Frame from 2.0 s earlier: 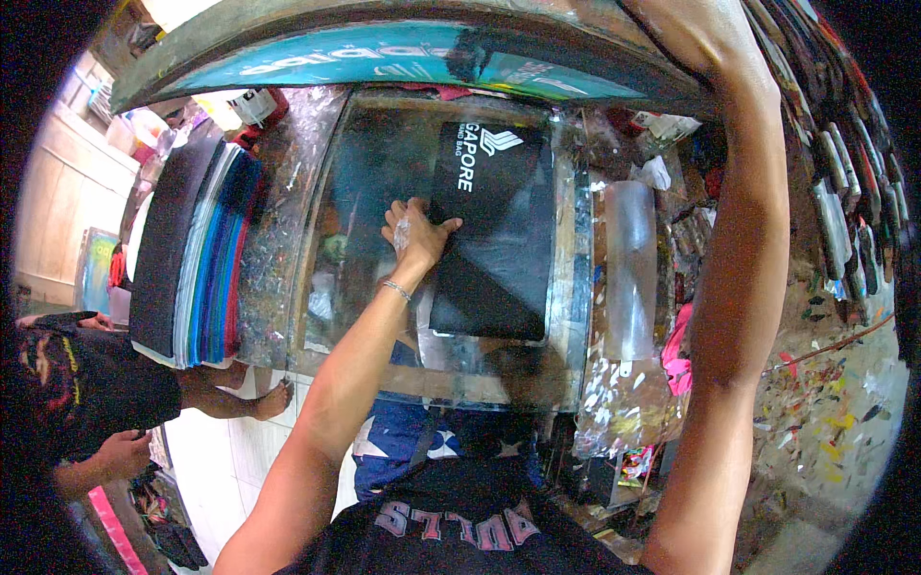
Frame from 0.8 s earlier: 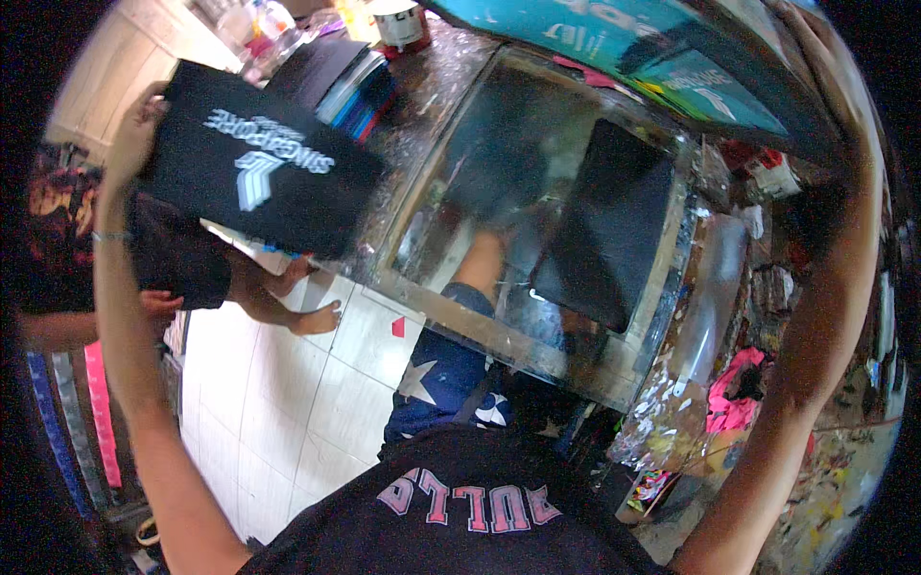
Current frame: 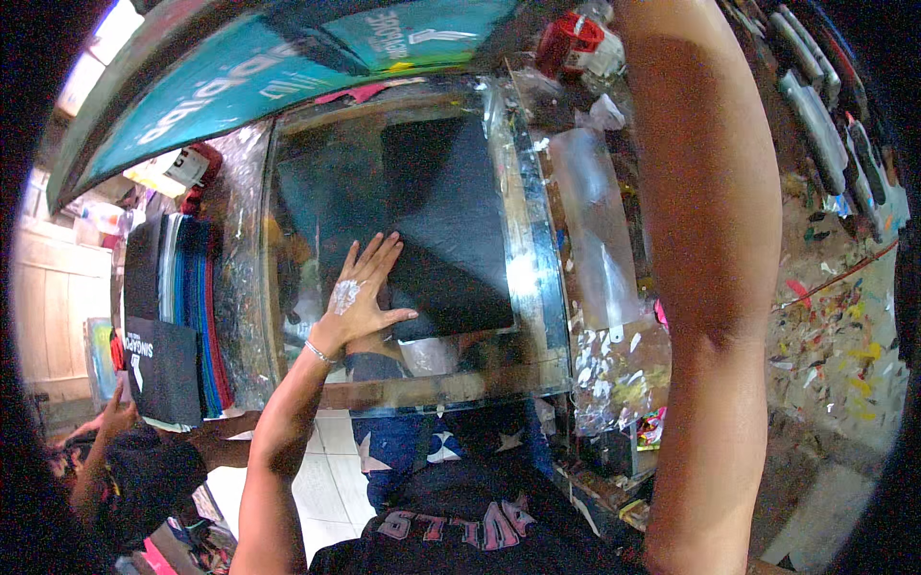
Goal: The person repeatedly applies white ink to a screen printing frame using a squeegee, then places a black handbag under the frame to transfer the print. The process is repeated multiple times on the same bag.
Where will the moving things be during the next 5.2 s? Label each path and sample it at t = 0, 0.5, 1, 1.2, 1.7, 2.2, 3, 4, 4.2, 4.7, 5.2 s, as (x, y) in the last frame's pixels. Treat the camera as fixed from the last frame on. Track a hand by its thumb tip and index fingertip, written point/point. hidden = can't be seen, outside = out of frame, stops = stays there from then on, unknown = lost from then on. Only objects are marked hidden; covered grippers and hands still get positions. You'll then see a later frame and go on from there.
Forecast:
wooden screen printing frame with teal mesh: hidden hidden (310, 111) (332, 226) (350, 236) (352, 233) stops
wooden squeegee: hidden hidden hidden (417, 278) (438, 257) (441, 235) (429, 256) (426, 292) (415, 231) (439, 184) (442, 274)
black fabric handbag: (446, 227) (441, 234) (432, 246) hidden hidden hidden hidden hidden hidden hidden hidden

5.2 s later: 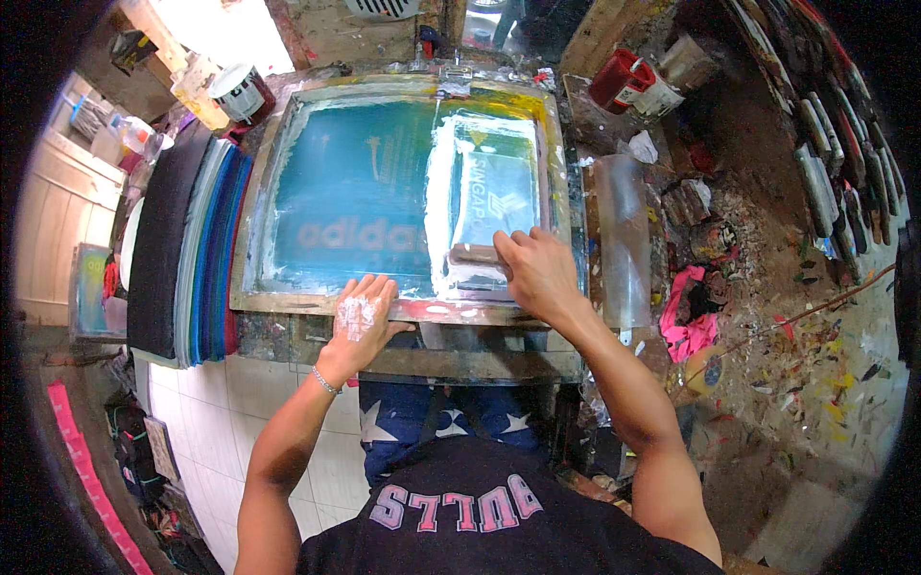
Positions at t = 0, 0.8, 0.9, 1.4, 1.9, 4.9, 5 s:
wooden screen printing frame with teal mesh: (406, 194) (406, 198) (407, 199) (406, 195) (409, 197) (421, 34) (415, 29)
wooden squeegee: (489, 254) (489, 132) (480, 114) (485, 225) (481, 191) hidden hidden
black fabric handbag: hidden hidden hidden hidden hidden (337, 274) (314, 279)
left hand: (404, 327)/(391, 298) (400, 333)/(390, 306) (399, 335)/(389, 308) (401, 333)/(388, 308) (400, 333)/(386, 307) (239, 309)/(242, 296) (215, 306)/(216, 293)
right hand: (517, 263)/(508, 251) (514, 132)/(507, 123) (506, 125)/(503, 114) (512, 216)/(504, 205) (504, 192)/(498, 182) outside outside

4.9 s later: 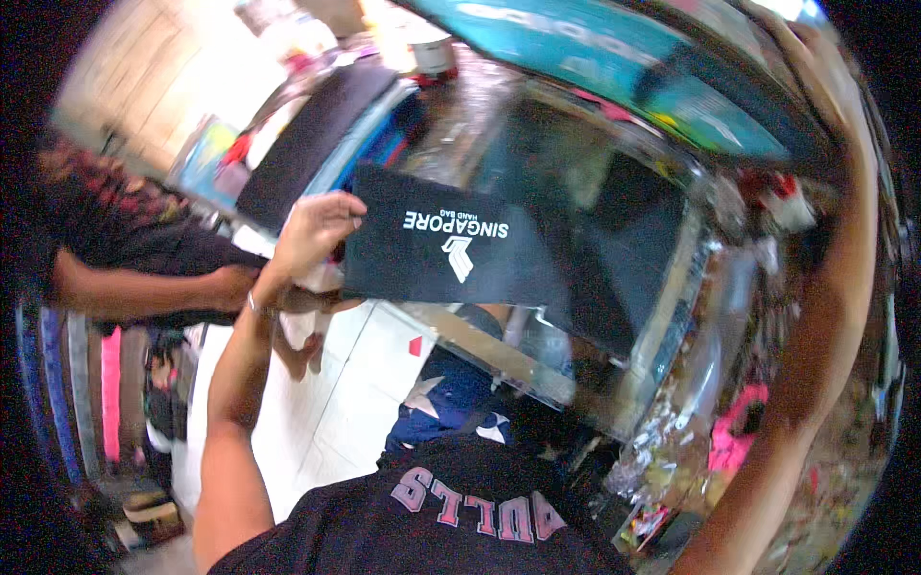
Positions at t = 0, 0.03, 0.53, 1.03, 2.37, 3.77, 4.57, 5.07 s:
wooden screen printing frame with teal mesh: (619, 65) (614, 58) (609, 43) (609, 42) (683, 95) (632, 53) (613, 60) (558, 203)
wooden squeegee: hidden hidden hidden hidden hidden hidden (740, 64) (614, 270)
black fabric handbag: (458, 241) (434, 236) (279, 158) (285, 189) hidden hidden hidden hidden
black fabric handbag: (627, 256) (627, 256) (627, 256) (627, 256) (627, 259) (627, 256) (658, 250) hidden
left hand: (362, 224)/(370, 215) (340, 212)/(346, 201) (205, 85)/(208, 70) (539, 295)/(552, 237) (539, 311)/(569, 246) (549, 315)/(573, 252) (570, 152)/(495, 20) (487, 306)/(495, 277)
right hand: (773, 37)/(782, 33) (773, 38)/(777, 21) (790, 30)/(789, 34) (794, 27)/(798, 38) (836, 320)/(827, 285) outside (744, 83)/(768, 88) (619, 286)/(630, 271)

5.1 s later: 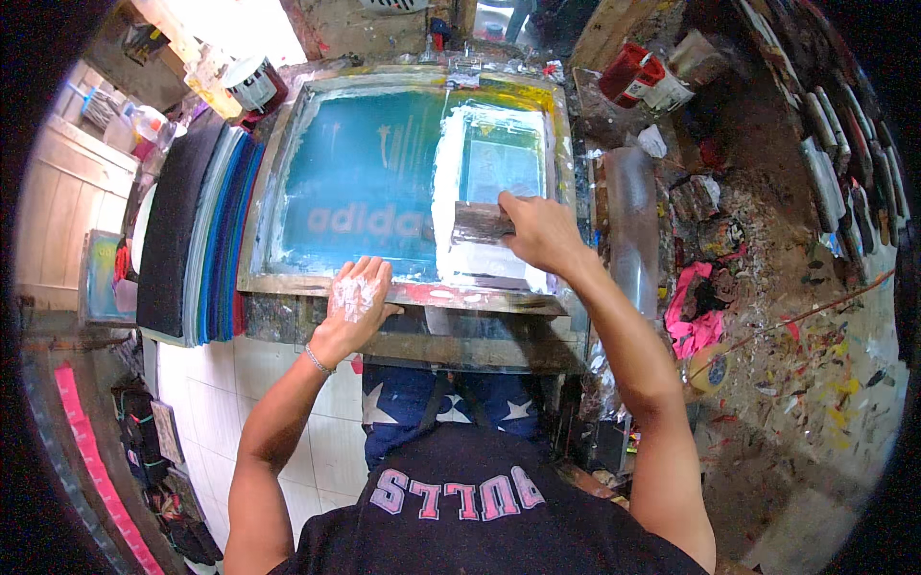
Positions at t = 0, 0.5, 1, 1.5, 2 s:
wooden squeegee: (492, 223) (494, 271) (496, 110) (490, 256) (478, 95)
right hand: (504, 235)/(509, 217) (522, 287)/(512, 271) (520, 112)/(512, 102) (515, 255)/(507, 241) (496, 111)/(490, 96)

